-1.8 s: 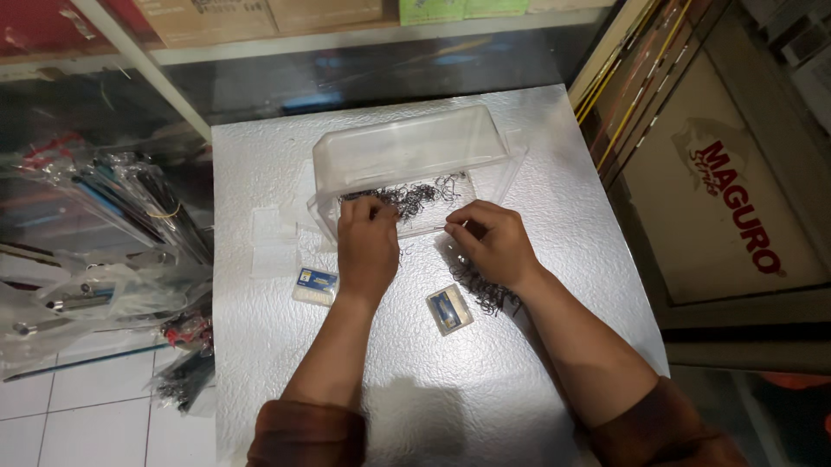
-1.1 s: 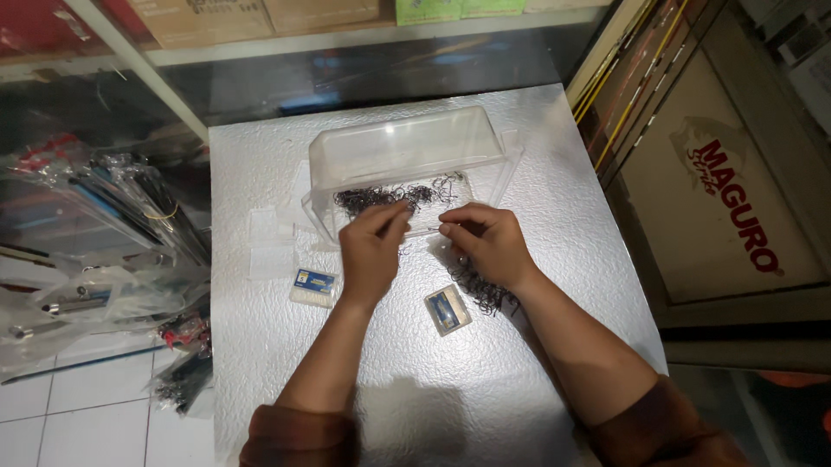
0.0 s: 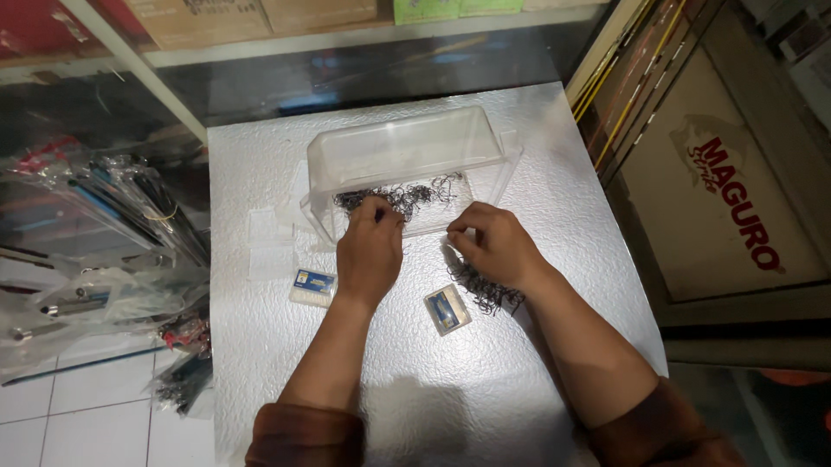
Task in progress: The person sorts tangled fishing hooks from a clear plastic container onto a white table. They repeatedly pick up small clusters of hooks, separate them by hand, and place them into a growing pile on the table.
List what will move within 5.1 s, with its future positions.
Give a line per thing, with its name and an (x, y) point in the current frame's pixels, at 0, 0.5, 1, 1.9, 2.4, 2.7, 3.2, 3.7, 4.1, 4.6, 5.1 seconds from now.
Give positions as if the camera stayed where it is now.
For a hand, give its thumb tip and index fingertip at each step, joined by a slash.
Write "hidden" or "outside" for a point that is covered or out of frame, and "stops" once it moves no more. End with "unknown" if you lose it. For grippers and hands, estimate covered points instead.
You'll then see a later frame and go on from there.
small black fishing hook: hidden hidden (389, 202) (432, 231) (458, 239) (458, 238) hidden hidden hidden hidden hidden
small black fishing hook: hidden hidden hidden hidden hidden hidden (383, 202) (437, 233) (441, 231) (458, 241) (458, 240)
left hand: (398, 225)/(399, 222) (412, 225)/(405, 216) (387, 204)/(392, 201) (422, 228)/(418, 217) (378, 216)/(381, 207) (399, 223)/(396, 217) (380, 205)/(382, 205) (436, 238)/(431, 217) (430, 234)/(429, 221) (399, 220)/(394, 203) (397, 224)/(396, 211)
right hand: (455, 238)/(448, 235) (450, 239)/(444, 236) (447, 240)/(444, 236) (446, 233)/(439, 229) (463, 261)/(459, 265) (468, 244)/(468, 246) (458, 244)/(454, 246) (445, 237)/(436, 221) (452, 237)/(444, 232) (463, 240)/(456, 235) (469, 252)/(461, 250)

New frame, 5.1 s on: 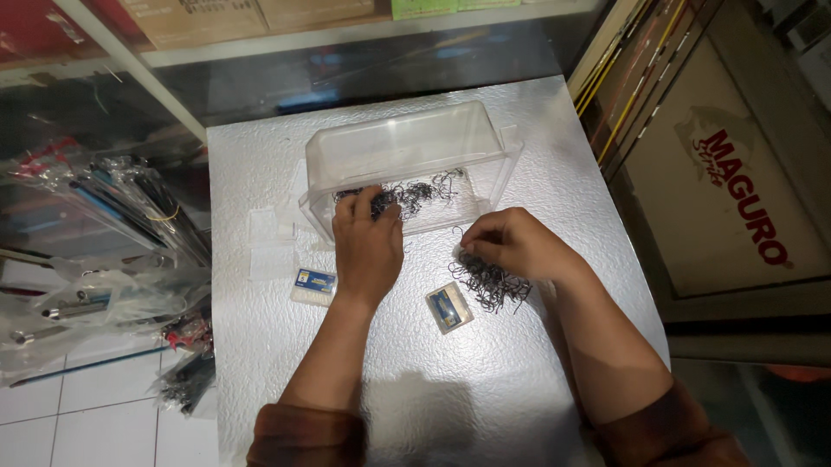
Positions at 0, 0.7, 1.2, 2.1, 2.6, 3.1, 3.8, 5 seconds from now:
small black fishing hook: hidden hidden hidden hidden (433, 202) (426, 210) (441, 217) hidden
left hand: (397, 223)/(396, 210) (386, 205)/(384, 207) (384, 204)/(384, 204) (420, 235)/(415, 217) (406, 235)/(406, 224) (412, 221)/(415, 207) (423, 224)/(417, 209) (420, 237)/(406, 207)
right hand: (470, 250)/(462, 249) (449, 237)/(442, 233) (428, 233)/(416, 210) (432, 227)/(425, 213) (434, 227)/(435, 225) (439, 212)/(437, 211) (451, 217)/(447, 215) (444, 220)/(448, 182)

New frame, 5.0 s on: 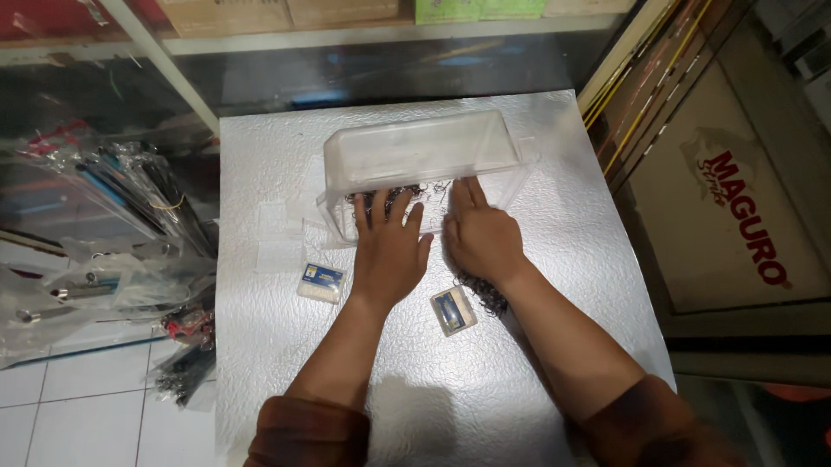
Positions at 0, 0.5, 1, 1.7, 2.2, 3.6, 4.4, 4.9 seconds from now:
left hand: (429, 238)/(417, 207) (441, 244)/(428, 203) (445, 246)/(429, 208) (448, 252)/(428, 215) (438, 244)/(418, 208) (433, 241)/(422, 224) (419, 251)/(437, 230) (399, 229)/(406, 219)
right hand: (455, 222)/(459, 185) (458, 219)/(448, 194) (468, 217)/(450, 201) (466, 221)/(449, 216) (465, 227)/(442, 215) (444, 236)/(441, 221) (466, 232)/(445, 194) (457, 245)/(440, 236)

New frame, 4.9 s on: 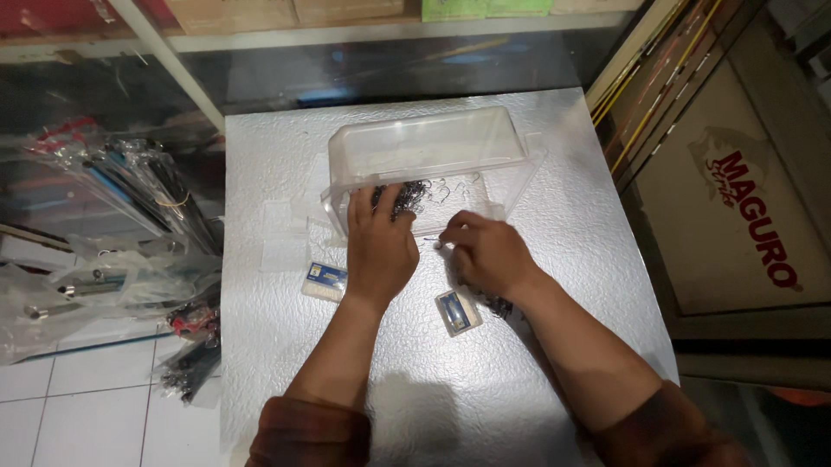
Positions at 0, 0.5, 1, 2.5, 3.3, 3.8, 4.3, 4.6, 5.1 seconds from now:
small cluster of black fishing hooks: hidden hidden hidden hidden (394, 198) (418, 208) (419, 206) (441, 221) (451, 228)
left hand: (403, 229)/(410, 219) (405, 235)/(417, 207) (399, 221)/(395, 194) (395, 219)/(400, 211) (394, 201)/(389, 186) (408, 205)/(406, 191) (410, 207)/(418, 200) (439, 223)/(442, 203) (442, 242)/(443, 203)
right hand: (461, 246)/(444, 236) (460, 236)/(441, 204) (465, 232)/(454, 194) (467, 233)/(460, 229) (468, 208)/(461, 196) (459, 216)/(453, 211) stops

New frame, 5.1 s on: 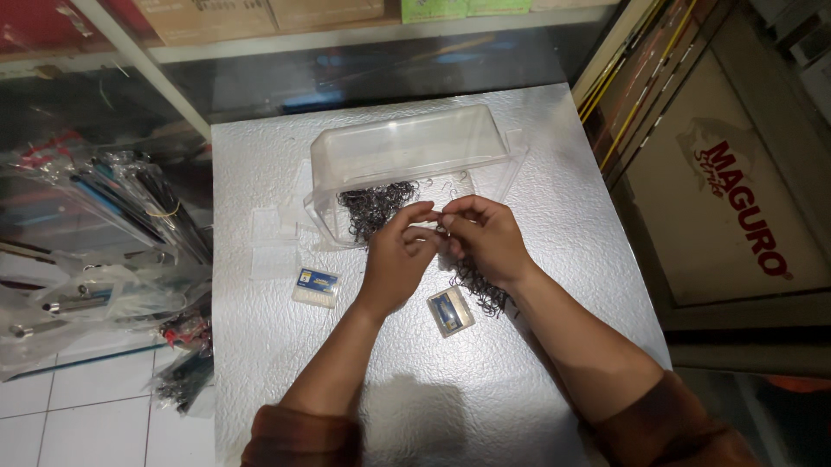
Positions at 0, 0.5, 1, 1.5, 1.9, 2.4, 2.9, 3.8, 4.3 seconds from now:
small cluster of black fishing hooks: (440, 228) (442, 233) (439, 230) (442, 239) (450, 237) (460, 256) hidden hidden hidden
small cluster of black fishing hooks: hidden hidden hidden hidden hidden hidden hidden (384, 210) (428, 234)
left hand: (431, 243)/(431, 204) (439, 238)/(433, 220) (429, 231)/(425, 219) (443, 244)/(443, 232) (431, 236)/(433, 228) (381, 236)/(385, 238) (381, 234)/(377, 217) (376, 209)/(363, 201) (423, 227)/(408, 215)
right hand: (444, 220)/(443, 214) (457, 217)/(455, 210) (458, 232)/(450, 225) (446, 241)/(438, 229) (461, 238)/(449, 227) (471, 251)/(465, 254) (462, 253)/(455, 248) (451, 251)/(445, 246) (431, 246)/(424, 238)

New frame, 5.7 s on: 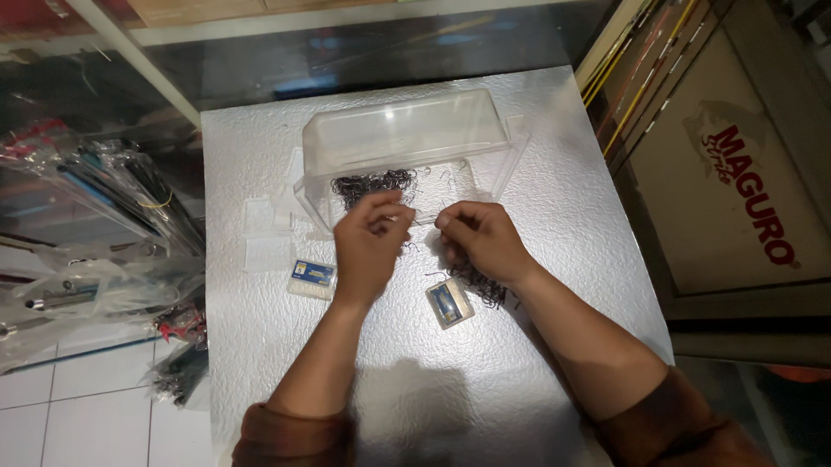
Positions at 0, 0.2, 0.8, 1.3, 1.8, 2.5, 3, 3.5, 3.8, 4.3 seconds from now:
small cluster of black fishing hooks: (426, 221) (419, 234) (453, 242) hidden hidden hidden hidden hidden hidden hidden
small cluster of black fishing hooks: hidden hidden hidden hidden hidden (383, 193) (388, 202) (395, 208) (417, 221) (420, 232)
left hand: (415, 217)/(406, 199) (381, 199)/(369, 185) (430, 242)/(431, 229) (381, 207)/(389, 200) (401, 226)/(395, 206) (381, 198)/(380, 180) (379, 201)/(367, 177) (389, 206)/(373, 181) (408, 216)/(396, 192) (414, 223)/(406, 201)
right hand: (442, 221)/(436, 226) (429, 239)/(419, 236) (458, 246)/(465, 245) (454, 263)/(452, 260) (459, 254)/(457, 248) (448, 255)/(446, 252) (446, 255)/(444, 253) (445, 248)/(439, 238) (434, 244)/(424, 221) (429, 237)/(423, 231)

